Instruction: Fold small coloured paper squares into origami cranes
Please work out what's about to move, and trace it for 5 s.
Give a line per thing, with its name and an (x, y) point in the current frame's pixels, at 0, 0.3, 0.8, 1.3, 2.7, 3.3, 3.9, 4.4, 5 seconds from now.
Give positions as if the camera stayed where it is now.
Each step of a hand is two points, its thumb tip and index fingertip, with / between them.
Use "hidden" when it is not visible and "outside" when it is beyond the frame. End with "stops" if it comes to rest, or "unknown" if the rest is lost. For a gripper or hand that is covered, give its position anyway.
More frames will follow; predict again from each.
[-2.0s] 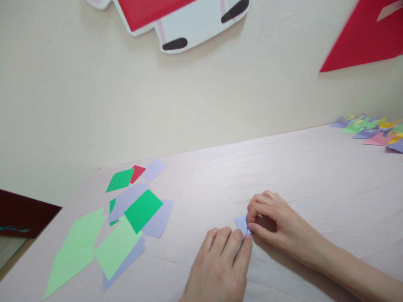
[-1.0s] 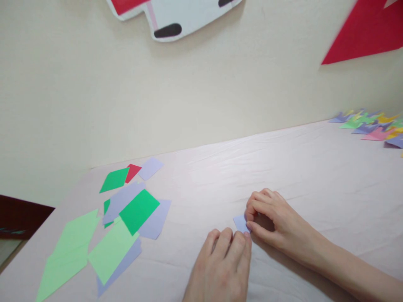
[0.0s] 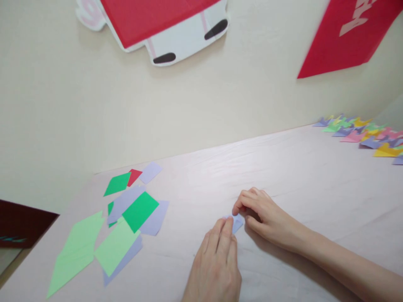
small folded lavender paper: (236, 224) (235, 224) (236, 234) (237, 237) (233, 234) (234, 234) (237, 232) (236, 232) (235, 236)
left hand: (226, 252)/(235, 236) (227, 265)/(239, 240) (227, 253)/(242, 226) (232, 244)/(237, 243) (226, 235)/(229, 242) (227, 234)/(230, 242) (226, 232)/(232, 239) (226, 233)/(234, 239) (233, 236)/(238, 235)
right hand: (253, 216)/(238, 218) (251, 219)/(238, 218) (254, 234)/(246, 236) (247, 225)/(242, 234) (241, 227)/(244, 233) (242, 227)/(244, 233) (250, 224)/(242, 231) (248, 226)/(240, 231) (246, 228)/(239, 233)

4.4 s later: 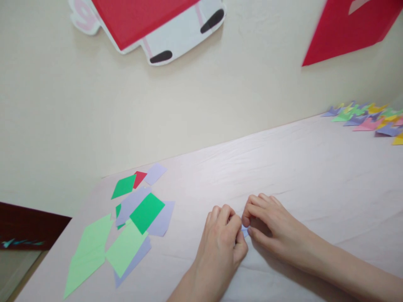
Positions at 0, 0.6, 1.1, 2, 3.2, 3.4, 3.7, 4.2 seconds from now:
small folded lavender paper: (244, 231) (243, 235) (240, 236) (241, 235) (242, 220) (243, 228) (247, 232) (244, 231)
left hand: (234, 232)/(243, 238) (241, 236)/(246, 234) (231, 250)/(241, 232) (232, 233)/(241, 229) (232, 221)/(232, 223) (238, 226)/(242, 229) (244, 232)/(248, 232) (238, 234)/(239, 231)
right hand: (257, 225)/(248, 230) (255, 227)/(248, 232) (257, 228)/(250, 232) (252, 237)/(247, 235) (246, 226)/(246, 228) (248, 224)/(245, 223) (250, 228)/(253, 234) (254, 224)/(258, 230)

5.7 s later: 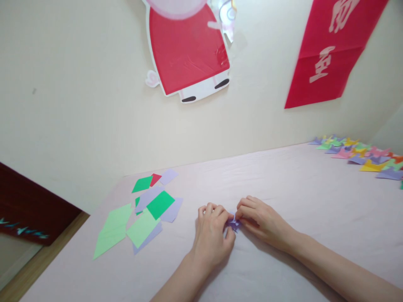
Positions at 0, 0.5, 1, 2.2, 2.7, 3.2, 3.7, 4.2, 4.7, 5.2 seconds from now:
small folded lavender paper: (233, 224) (237, 221) (233, 217) (232, 217) (232, 204) (235, 208) (234, 207) (232, 207) stops
left hand: (226, 227)/(235, 223) (230, 216)/(234, 221) (231, 212)/(231, 215) (232, 205)/(233, 208) (236, 207)/(240, 201) (242, 210)/(242, 209) (245, 206)/(242, 210) (238, 201)/(239, 210) (235, 198)/(238, 211) (232, 198)/(234, 212)
right hand: (241, 217)/(239, 224) (248, 214)/(241, 219) (235, 211)/(237, 215) (235, 211)/(238, 212) (237, 202)/(236, 202) (241, 204)/(235, 207) (238, 203)/(235, 209) (237, 201)/(235, 199) (237, 200)/(235, 202) (239, 196)/(244, 207)

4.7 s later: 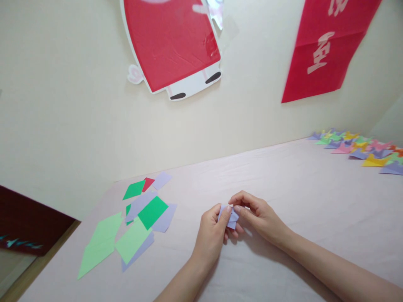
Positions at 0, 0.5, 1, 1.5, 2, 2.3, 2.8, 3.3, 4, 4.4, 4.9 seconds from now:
left hand: (231, 204)/(236, 218) (228, 204)/(231, 218) (228, 205)/(231, 218) (228, 205)/(232, 216) (230, 205)/(233, 217) (231, 205)/(234, 217) (231, 205)/(236, 216) (236, 209)/(240, 214) (241, 210)/(239, 217) (234, 209)/(235, 210) (218, 225)/(227, 222)
right hand: (234, 206)/(231, 208) (236, 201)/(241, 213) (235, 201)/(243, 213) (235, 196)/(246, 215) (234, 201)/(245, 215) (234, 200)/(247, 214) (234, 198)/(243, 212) (236, 200)/(247, 209) (233, 205)/(244, 213) (234, 198)/(243, 208) (234, 219)/(228, 221)

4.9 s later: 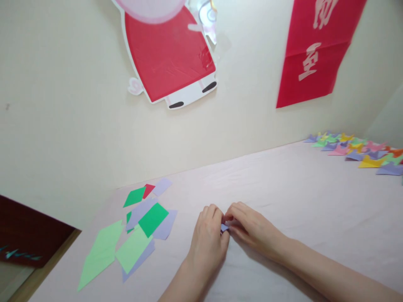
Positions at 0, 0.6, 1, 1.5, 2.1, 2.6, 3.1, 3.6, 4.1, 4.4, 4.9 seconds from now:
small folded lavender paper: (224, 226) (224, 230) (229, 229) (225, 229) (223, 225) (223, 226) (223, 226) (223, 226) (225, 228) (225, 227) (222, 213)
left hand: (219, 231)/(227, 228) (221, 234)/(229, 234) (223, 228)/(227, 232) (223, 225)/(226, 228) (221, 219)/(224, 224) (221, 218)/(223, 223) (220, 219)/(222, 224) (220, 221)/(224, 223) (221, 214)/(223, 224) (220, 213)/(224, 224) (222, 207)/(219, 203)
right hand: (234, 224)/(228, 227) (229, 227)/(228, 234) (236, 219)/(230, 226) (229, 221)/(229, 223) (231, 216)/(228, 220) (224, 221)/(228, 223) (226, 220)/(228, 224) (224, 221)/(227, 222) (224, 221)/(227, 223) (225, 222)/(227, 222) (224, 208)/(228, 212)

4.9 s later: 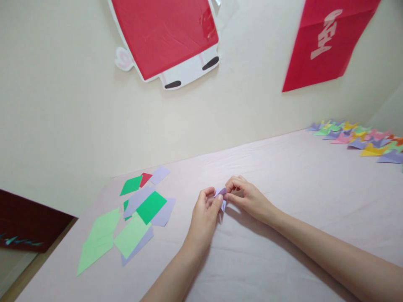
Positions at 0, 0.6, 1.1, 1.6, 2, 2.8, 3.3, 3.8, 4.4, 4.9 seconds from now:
left hand: (222, 194)/(218, 191) (235, 206)/(237, 203) (237, 210)/(244, 219) (229, 196)/(237, 215) (227, 198)/(233, 209) (225, 199)/(230, 209) (224, 198)/(229, 207) (226, 197)/(231, 207) (226, 197)/(231, 208) (229, 201)/(230, 209)
right hand: (224, 195)/(228, 199) (225, 199)/(225, 201) (229, 201)/(222, 208) (226, 198)/(222, 198) (226, 193)/(229, 197) (224, 192)/(231, 200) (225, 191)/(232, 201) (225, 190)/(233, 200) (225, 191)/(233, 201) (227, 189)/(231, 198)

